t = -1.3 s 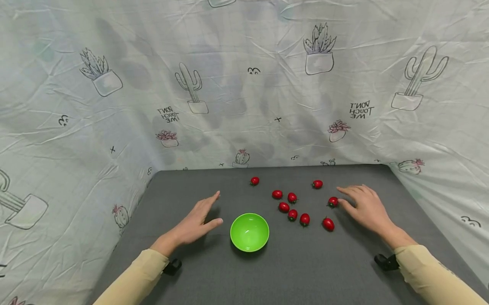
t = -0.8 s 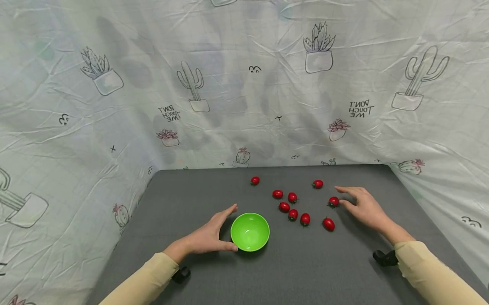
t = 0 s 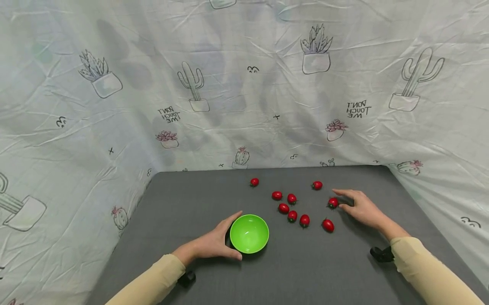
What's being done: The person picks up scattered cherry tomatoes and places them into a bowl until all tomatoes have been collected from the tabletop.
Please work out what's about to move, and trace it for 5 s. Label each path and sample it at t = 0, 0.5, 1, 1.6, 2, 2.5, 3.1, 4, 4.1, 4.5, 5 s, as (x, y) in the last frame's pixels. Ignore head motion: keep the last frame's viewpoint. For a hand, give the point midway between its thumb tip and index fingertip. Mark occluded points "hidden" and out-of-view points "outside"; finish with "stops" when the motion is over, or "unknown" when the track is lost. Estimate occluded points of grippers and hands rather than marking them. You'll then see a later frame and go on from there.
red cherry tomato: (333, 202) (333, 202) (333, 202) (334, 203) (335, 205) (334, 202) (320, 196) (285, 199) (281, 202) (271, 208) (262, 216)
right hand: (336, 199) (334, 202) (333, 203) (332, 204) (334, 206) (333, 204) (320, 198) (283, 202) (279, 204) (269, 210) (259, 219)

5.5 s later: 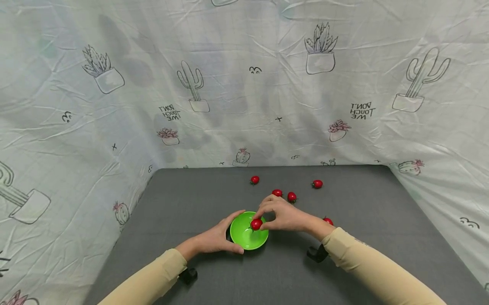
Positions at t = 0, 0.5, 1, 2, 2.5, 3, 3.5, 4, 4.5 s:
red cherry tomato: (256, 224) (252, 233) stops
right hand: (254, 227) (250, 236) (248, 238) (281, 212) (305, 209) (323, 213) (327, 220) (324, 223) (324, 227)

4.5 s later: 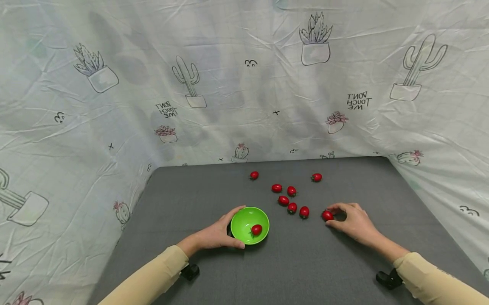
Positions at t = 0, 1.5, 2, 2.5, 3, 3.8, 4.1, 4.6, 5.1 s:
red cherry tomato: (328, 216) (314, 198) (299, 193) (280, 192) (267, 193) (250, 201) (247, 206) (247, 211) (247, 213)
right hand: (326, 217) (313, 201) (297, 195) (278, 193) (265, 194) (248, 202) (245, 208) (245, 212) (244, 215)

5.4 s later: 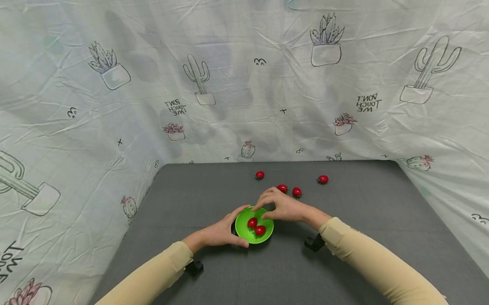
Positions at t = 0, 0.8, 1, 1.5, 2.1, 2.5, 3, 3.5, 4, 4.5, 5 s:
right hand: (255, 217) (286, 200) (295, 197) (316, 183) (328, 177) (327, 177) (324, 177) stops

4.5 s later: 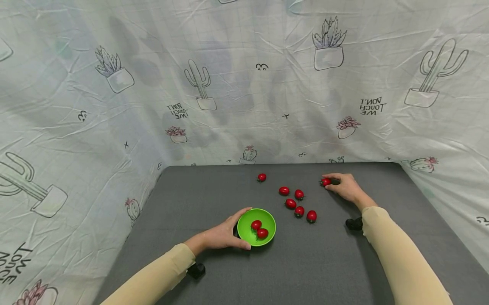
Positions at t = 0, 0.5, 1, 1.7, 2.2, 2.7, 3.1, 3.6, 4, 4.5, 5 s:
red cherry tomato: (325, 181) (325, 181) (321, 179) (302, 182) (288, 188) (276, 199) (270, 207) (265, 217) (265, 220) (261, 227) (261, 227)
right hand: (323, 182) (323, 181) (318, 179) (299, 182) (285, 189) (272, 201) (267, 211) (262, 220) (262, 223) (263, 219) (277, 204)

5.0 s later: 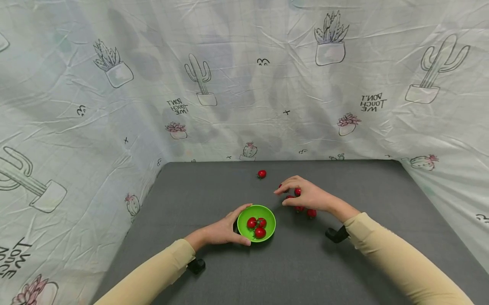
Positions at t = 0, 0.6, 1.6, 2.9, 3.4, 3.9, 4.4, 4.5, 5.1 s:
left hand: (248, 223) (249, 225) (248, 225) (248, 225) (249, 224) (249, 224) (249, 224) (249, 224) (253, 234)
right hand: (278, 200) (303, 193) (314, 207) (312, 218) (311, 217) (311, 217) (309, 213) (308, 212) (301, 209)

